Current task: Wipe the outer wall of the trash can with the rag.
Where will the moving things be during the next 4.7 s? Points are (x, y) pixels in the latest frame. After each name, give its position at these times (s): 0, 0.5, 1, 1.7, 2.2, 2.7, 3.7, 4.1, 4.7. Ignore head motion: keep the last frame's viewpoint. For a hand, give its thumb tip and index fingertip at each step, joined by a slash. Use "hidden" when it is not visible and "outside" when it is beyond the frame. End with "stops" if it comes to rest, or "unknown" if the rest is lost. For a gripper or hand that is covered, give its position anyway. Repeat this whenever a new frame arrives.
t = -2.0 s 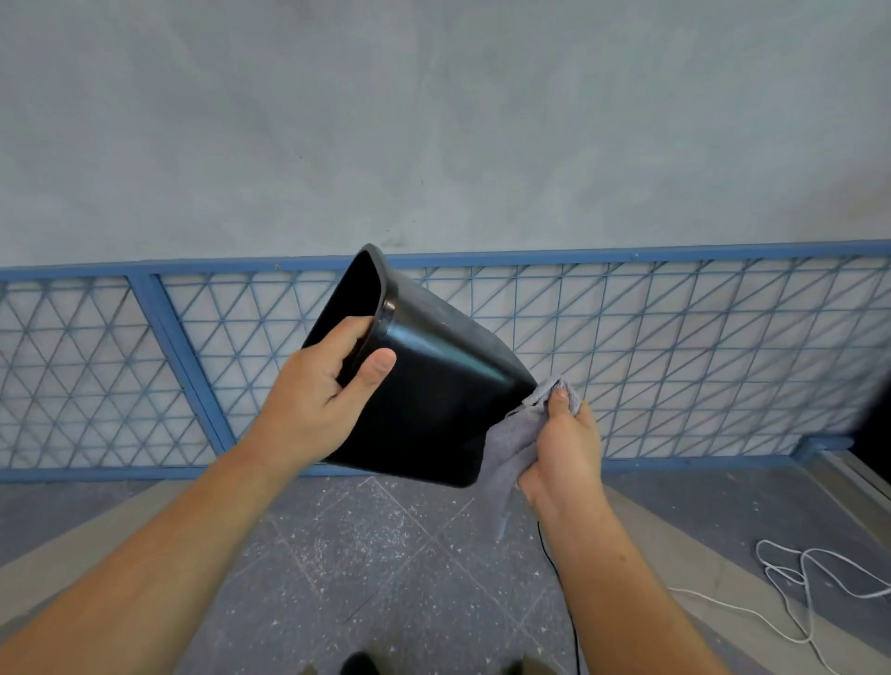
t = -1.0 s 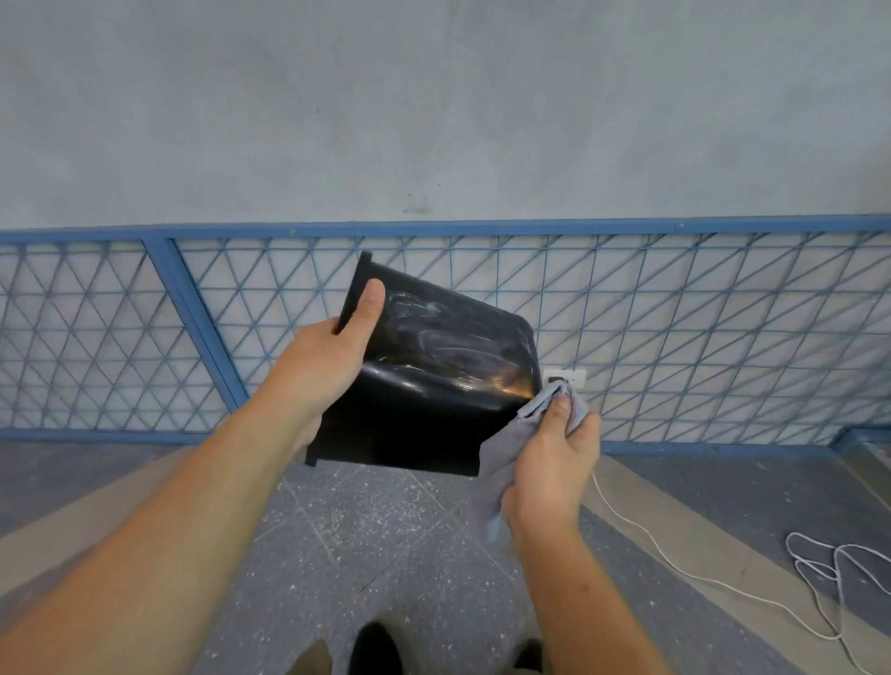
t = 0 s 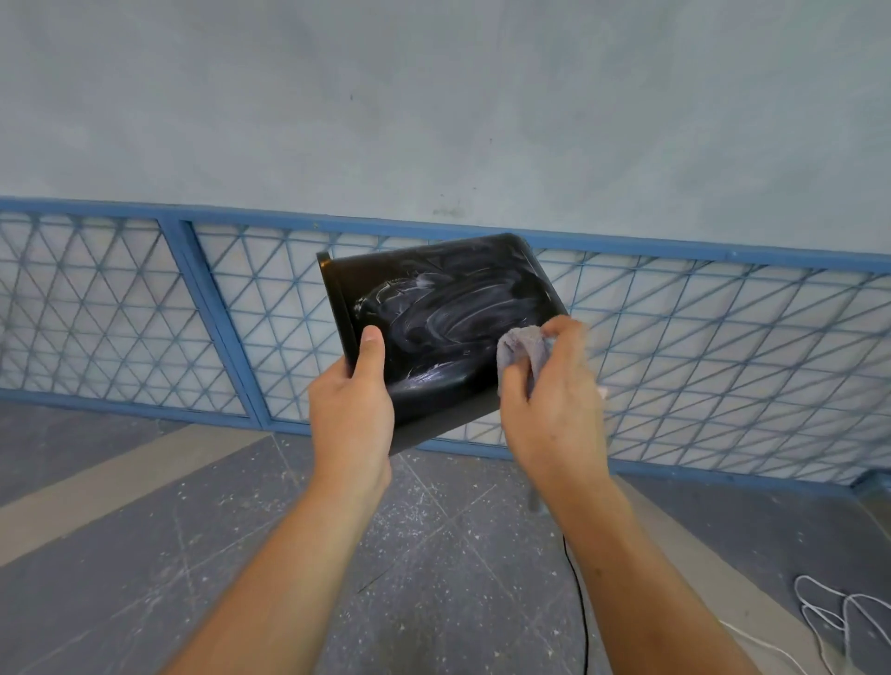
black plastic trash can: (439, 331) (493, 34) outside hidden hidden hidden hidden hidden hidden
gray rag: (519, 353) (539, 108) outside hidden hidden hidden hidden hidden hidden
left hand: (375, 323)/(404, 343) (383, 20)/(432, 90) outside unknown
right hand: (518, 352)/(538, 333) (531, 101)/(545, 91) outside unknown

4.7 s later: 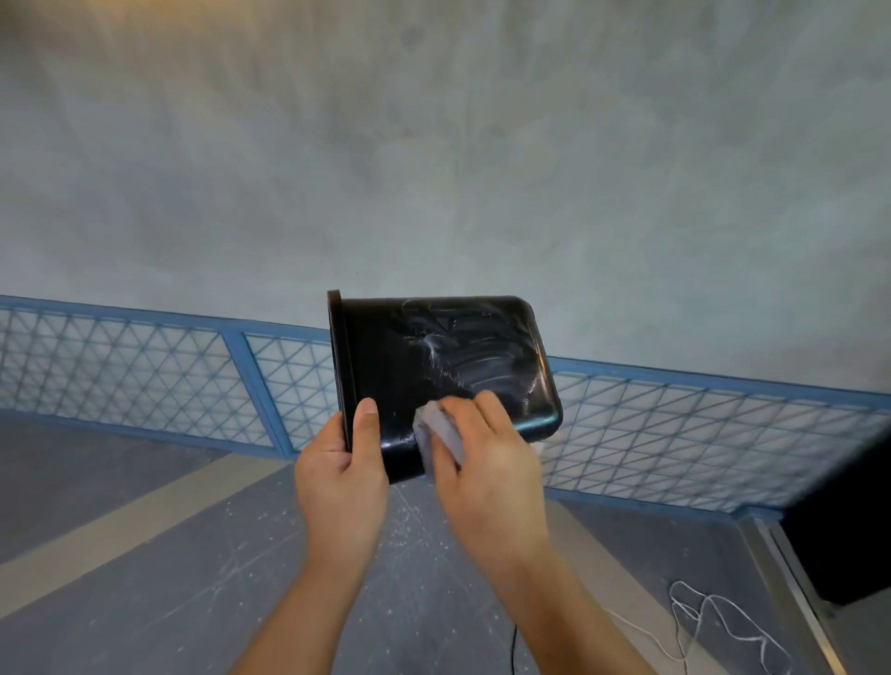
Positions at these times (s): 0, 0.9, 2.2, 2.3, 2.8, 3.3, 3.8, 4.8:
black plastic trash can: (443, 379) (378, 300) (406, 282) (421, 286) (483, 282) (477, 262) (409, 239) (424, 217)
gray rag: (436, 431) (384, 342) (429, 319) (481, 317) (547, 294) (516, 264) (418, 251) (423, 252)
left hand: (365, 400)/(378, 445) (321, 306)/(335, 338) (353, 289)/(356, 312) (368, 291)/(378, 311) (428, 288)/(442, 305) (424, 271)/(431, 305) (357, 244)/(363, 276) (375, 223)/(382, 250)
right hand: (432, 424)/(437, 413) (384, 331)/(391, 333) (428, 310)/(434, 309) (481, 308)/(484, 305) (549, 284)/(548, 284) (511, 254)/(513, 254) (413, 243)/(419, 245) (427, 239)/(424, 246)

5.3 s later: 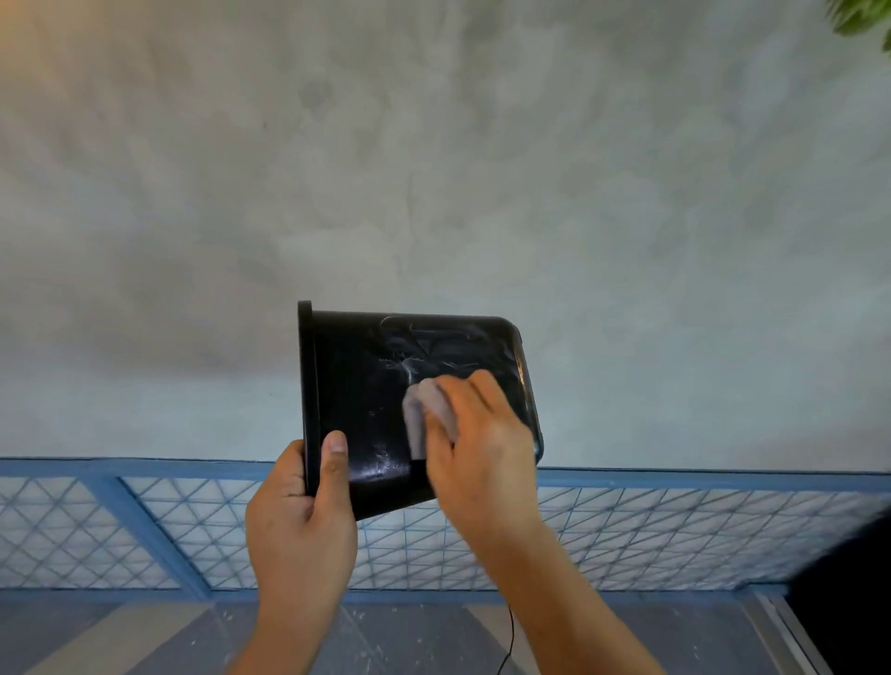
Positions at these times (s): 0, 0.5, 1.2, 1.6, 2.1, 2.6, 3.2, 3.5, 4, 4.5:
black plastic trash can: (418, 409) (418, 422) (433, 439) (437, 431) (457, 421) (463, 424) (469, 413) (465, 410) (454, 417) (436, 412)
gray rag: (426, 412) (469, 425) (523, 409) (541, 401) (550, 368) (560, 373) (528, 401) (489, 379) (453, 430) (471, 418)
left hand: (332, 436)/(353, 468) (345, 461)/(360, 492) (350, 480)/(360, 518) (356, 469)/(360, 510) (379, 455)/(381, 494) (375, 443)/(376, 505) (393, 444)/(396, 487) (399, 444)/(402, 484) (385, 447)/(389, 487) (372, 445)/(378, 476)
right hand: (436, 394)/(431, 395) (477, 409)/(469, 406) (534, 397)/(521, 411) (548, 395)/(533, 406) (556, 362)/(550, 358) (556, 346)/(577, 310) (530, 407)/(523, 383) (500, 389)/(479, 362) (458, 434)/(434, 413) (467, 420)/(448, 398)

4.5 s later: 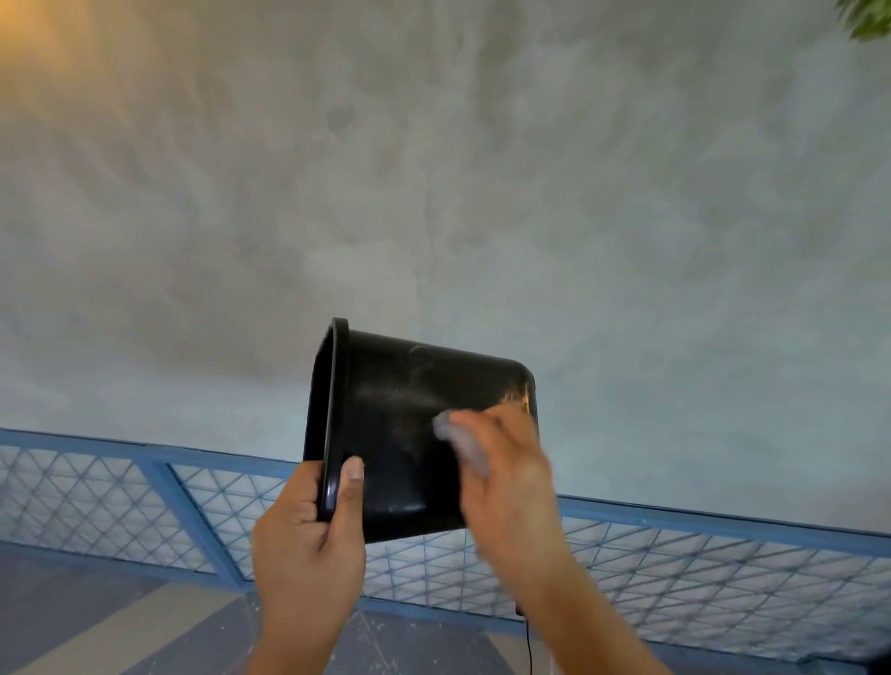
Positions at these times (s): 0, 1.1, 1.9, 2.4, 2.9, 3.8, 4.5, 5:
black plastic trash can: (423, 431) (440, 449) (402, 431) (392, 430) (363, 424) (382, 424) (421, 458) (408, 478)
gray rag: (461, 440) (450, 384) (456, 418) (387, 485) (477, 420) (389, 391) (534, 465) (522, 426)
left hand: (354, 459)/(359, 491) (374, 467)/(371, 508) (334, 451)/(346, 472) (309, 448)/(329, 472) (341, 474)/(342, 491) (316, 455)/(320, 479) (380, 440)/(381, 396) (312, 396)/(344, 421)
right hand: (458, 441)/(437, 417) (457, 386)/(437, 365) (448, 418)/(449, 399) (387, 493)/(373, 462) (469, 412)/(463, 407) (393, 397)/(379, 381) (544, 431)/(539, 432) (513, 416)/(509, 404)

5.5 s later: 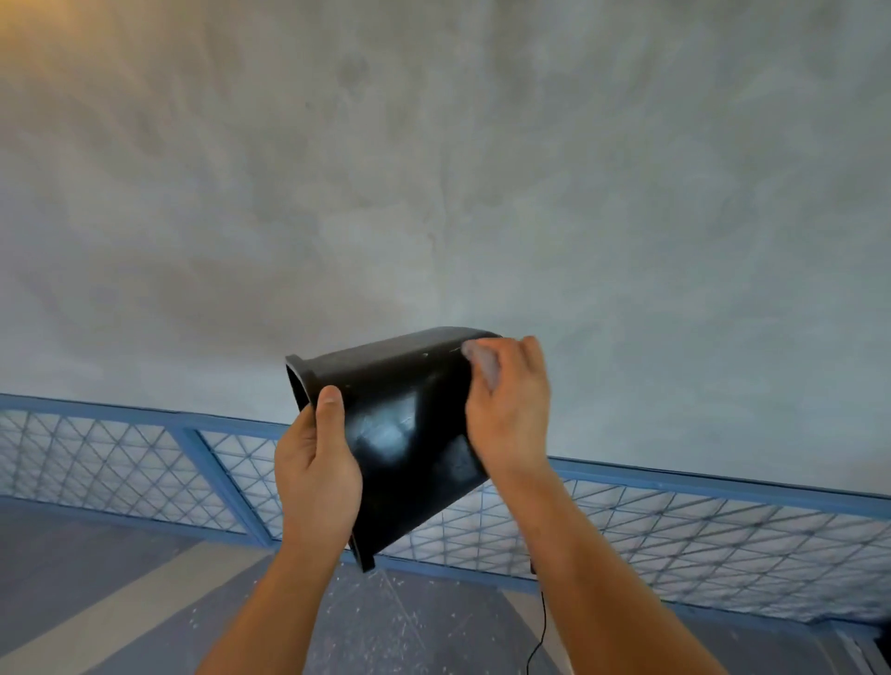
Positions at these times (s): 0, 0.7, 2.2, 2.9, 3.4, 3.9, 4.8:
black plastic trash can: (408, 434) (422, 408) (459, 440) (432, 415) (424, 402) (398, 396) (402, 386)
gray rag: (482, 363) (537, 437) (568, 425) (530, 426) (398, 461) (400, 471) (414, 442)
left hand: (324, 389)/(364, 409) (368, 399)/(399, 434) (362, 366)/(410, 431) (344, 374)/(384, 391) (336, 379)/(380, 385) (316, 376)/(358, 379) (313, 380)/(356, 389)
right hand: (480, 362)/(475, 347) (551, 368)/(542, 366) (582, 396)/(568, 393) (527, 393)/(530, 385) (387, 470)/(378, 439) (391, 471)/(373, 451) (398, 438)/(403, 420)

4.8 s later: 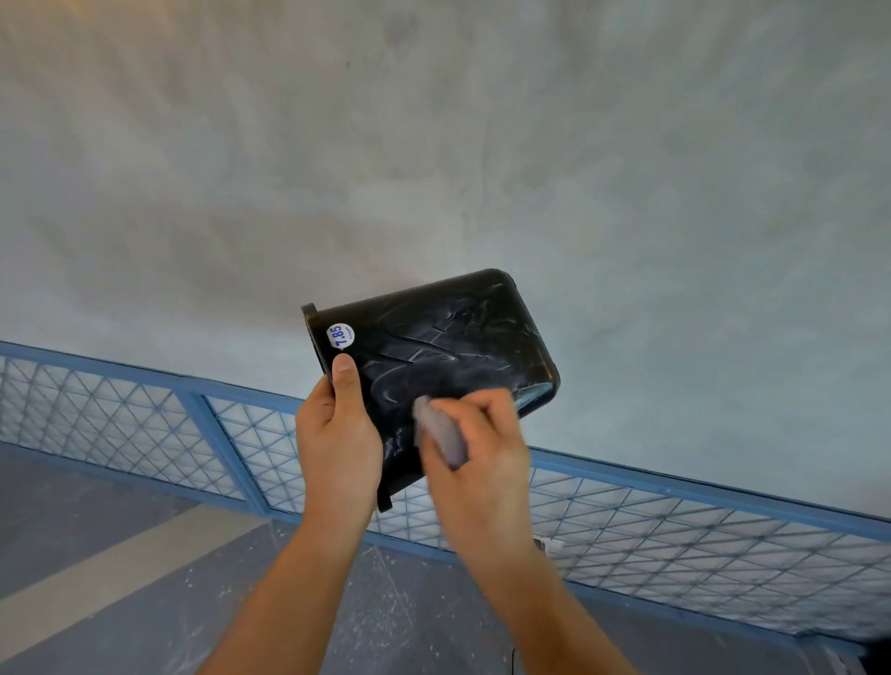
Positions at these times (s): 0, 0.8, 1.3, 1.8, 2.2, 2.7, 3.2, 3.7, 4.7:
black plastic trash can: (432, 370) (408, 368) (373, 370) (333, 370) (304, 363) (314, 361) (357, 362) (423, 392) (469, 389)
gray rag: (440, 430) (450, 430) (481, 428) (459, 381) (424, 372) (381, 366) (308, 424) (369, 416) (457, 406)
left hand: (340, 356)/(383, 369) (307, 354)/(350, 361) (276, 349)/(321, 360) (241, 342)/(285, 358) (216, 334)/(262, 355) (219, 329)/(268, 349) (255, 336)/(300, 364) (316, 361)/(360, 394) (375, 377)/(411, 392)
right hand: (424, 424)/(429, 406) (436, 423)/(444, 404) (471, 405)/(473, 388) (458, 366)/(455, 361) (424, 357)/(424, 349) (373, 365)/(373, 354) (313, 421)/(295, 400) (386, 404)/(366, 385) (462, 397)/(458, 379)

